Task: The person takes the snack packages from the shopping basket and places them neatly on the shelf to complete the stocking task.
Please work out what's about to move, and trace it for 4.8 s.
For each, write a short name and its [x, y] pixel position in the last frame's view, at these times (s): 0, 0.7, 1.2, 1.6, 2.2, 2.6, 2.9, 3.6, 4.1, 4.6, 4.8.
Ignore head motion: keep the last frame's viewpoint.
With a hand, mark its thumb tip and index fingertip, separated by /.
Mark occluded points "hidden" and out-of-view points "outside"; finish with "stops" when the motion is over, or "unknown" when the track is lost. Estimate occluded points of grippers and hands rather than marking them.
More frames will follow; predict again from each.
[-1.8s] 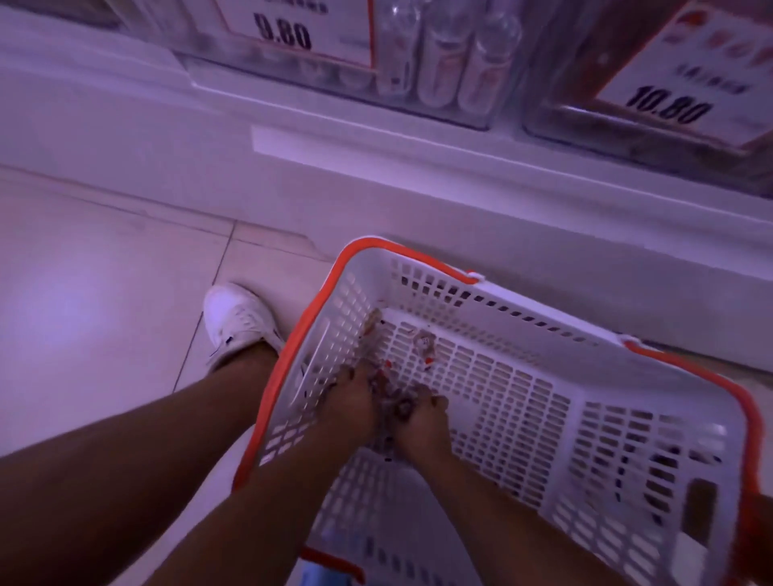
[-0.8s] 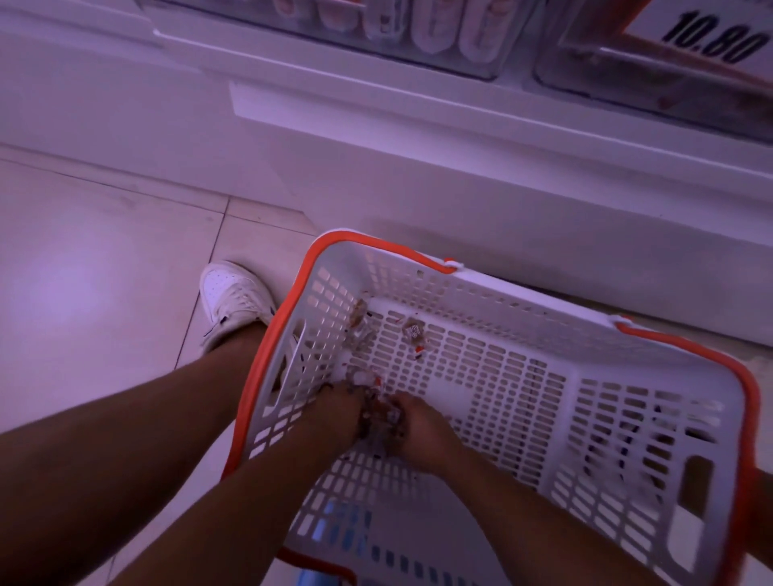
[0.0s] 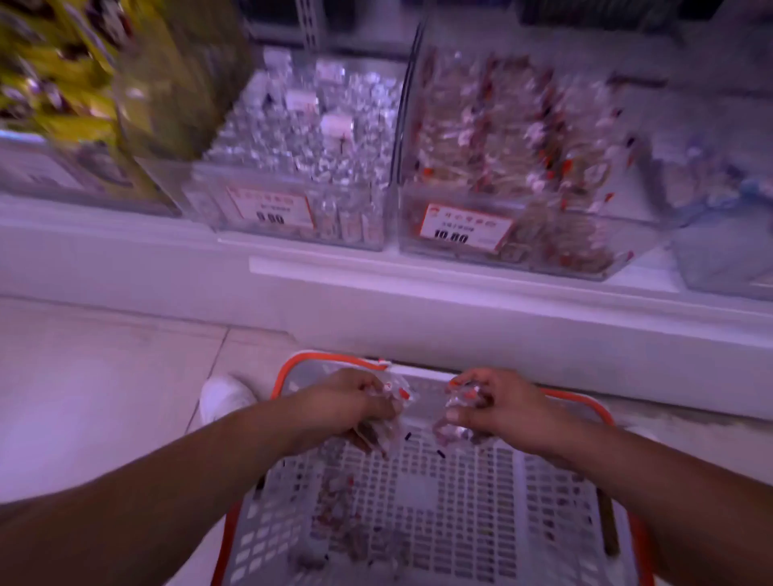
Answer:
bunch of clear-wrapped brown snack packets: [423, 411] [502, 333] [507, 301] [508, 318] [472, 310] [480, 301] [485, 300] [488, 289] [482, 289] [474, 295] [469, 295]
left hand: [399, 407]/[397, 413] [494, 272]/[503, 282] [507, 269]/[497, 254] [501, 268]/[493, 279] [474, 278]/[461, 280] [495, 241]/[481, 250] [470, 222]/[467, 266] [446, 271]/[474, 266] [448, 248]/[468, 259] [450, 259]/[461, 231] [444, 264]/[445, 228]
right hand: [446, 417]/[447, 394] [524, 358]/[505, 287] [543, 288]/[540, 295] [533, 307]/[534, 308] [501, 291]/[492, 293] [509, 286]/[479, 301] [494, 301]/[475, 309] [520, 289]/[495, 281] [499, 286]/[493, 278] [494, 297]/[481, 314] [485, 302]/[504, 325]

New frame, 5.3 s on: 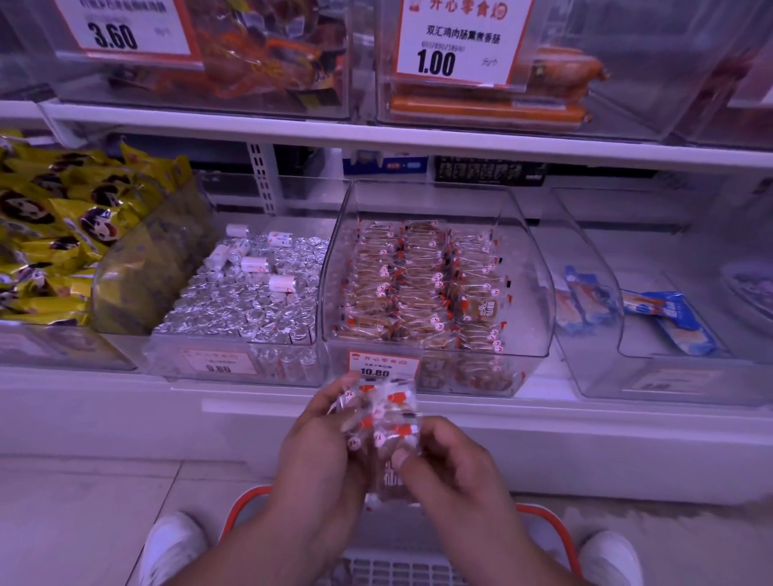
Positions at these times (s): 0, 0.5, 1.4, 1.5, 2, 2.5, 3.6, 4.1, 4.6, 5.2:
bunch of clear-wrapped brown snack packets: [386, 437] [401, 424] [400, 434] [399, 438] [481, 290] [478, 312] [489, 325] [483, 318] stops
left hand: [370, 408]/[368, 371] [372, 409]/[384, 387] [373, 371]/[399, 379] [366, 364]/[392, 379] [472, 301]/[469, 228] [471, 327]/[474, 289] [484, 325]/[495, 290] [339, 524]/[352, 514] outside/[303, 547] outside
right hand: [390, 452]/[380, 439] [409, 438]/[385, 433] [389, 431]/[362, 434] [388, 435]/[360, 436] [497, 320]/[477, 263] [496, 308]/[481, 267] [578, 386]/[551, 365] outside/[396, 565] outside outside/[321, 585]

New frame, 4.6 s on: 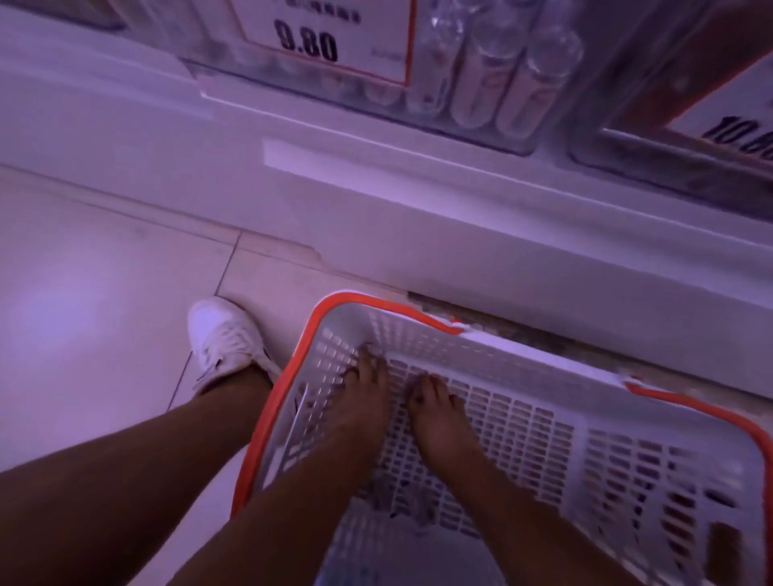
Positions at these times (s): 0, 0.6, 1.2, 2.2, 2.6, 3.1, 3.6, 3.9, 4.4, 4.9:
few clear-wrapped brown snack packets: hidden hidden hidden [410, 475] [407, 483] [399, 496] [436, 414] outside hidden hidden
clear-wrapped brown snack packet: hidden hidden hidden [435, 434] [439, 453] [425, 498] [466, 439] outside outside hidden
left hand: [376, 396]/[379, 351] [372, 428]/[382, 397] [346, 465]/[343, 467] [408, 493]/[399, 452] [394, 470]/[393, 450] [395, 496]/[392, 474] [436, 421]/[438, 417] unknown
right hand: [423, 427]/[418, 394] [396, 434]/[392, 386] [397, 437]/[387, 412] [457, 464]/[437, 406] [451, 453]/[443, 426] [445, 507]/[432, 499] [480, 467]/[467, 436] outside outside unknown

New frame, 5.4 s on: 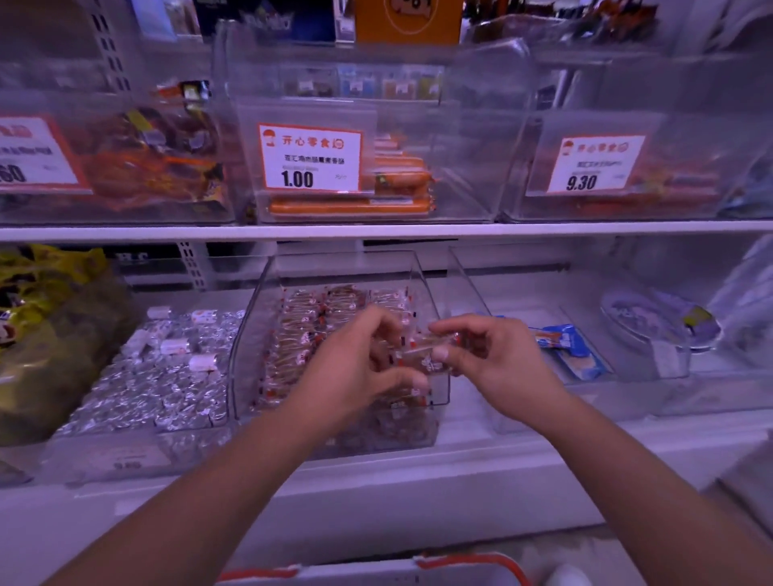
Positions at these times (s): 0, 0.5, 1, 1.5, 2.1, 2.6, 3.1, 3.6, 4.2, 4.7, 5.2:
few clear-wrapped brown snack packets: [389, 362] [397, 372] [403, 381] [409, 388] [388, 387] [383, 390] [383, 397] stops
clear-wrapped brown snack packet: [423, 354] [440, 350] [441, 348] [440, 351] [410, 386] [401, 376] [326, 340] [293, 291] stops
left hand: [431, 385]/[402, 340] [404, 398]/[427, 383] [399, 401]/[413, 394] [410, 392]/[412, 389] [386, 383]/[421, 371] [381, 366]/[397, 363] [289, 353]/[283, 316] [245, 376]/[234, 332] [244, 374]/[233, 329] [231, 375]/[229, 337] outside
right hand: [435, 352]/[428, 331] [445, 342]/[442, 321] [450, 341]/[444, 320] [443, 349]/[438, 319] [418, 393]/[407, 385] [414, 419]/[395, 398] [341, 339]/[333, 330] [315, 289]/[321, 285] [309, 285]/[310, 282] [314, 276]/[315, 258] outside

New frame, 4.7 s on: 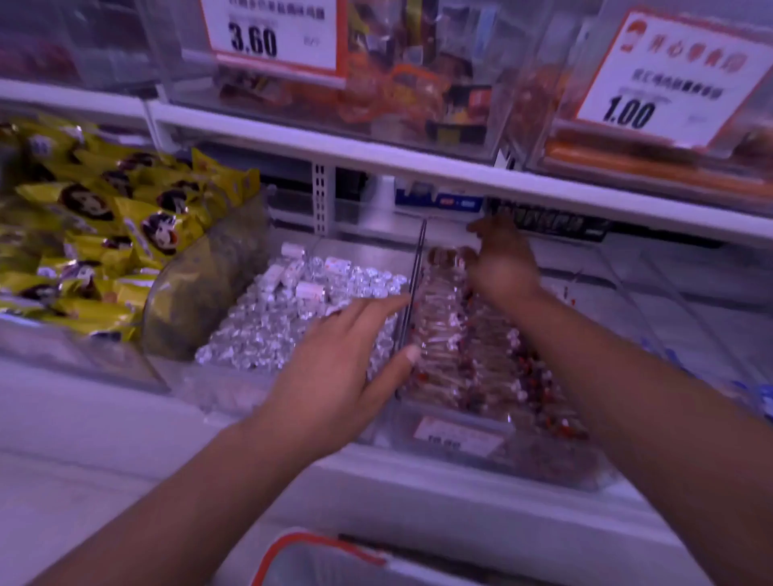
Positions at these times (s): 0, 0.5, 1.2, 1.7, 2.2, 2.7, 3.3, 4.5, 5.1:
small bunch of clear-wrapped snack packets: hidden outside outside outside outside [483, 533] [497, 470] [483, 329] [445, 263]
left hand: [415, 346]/[409, 298] outside outside outside outside [455, 527]/[449, 515] [464, 435]/[473, 433] [520, 409]/[445, 294] [406, 370]/[390, 314]
right hand: [471, 246]/[474, 226] outside outside outside outside [528, 510]/[526, 495] [511, 486]/[500, 416] [494, 305]/[466, 299] [443, 263]/[455, 246]

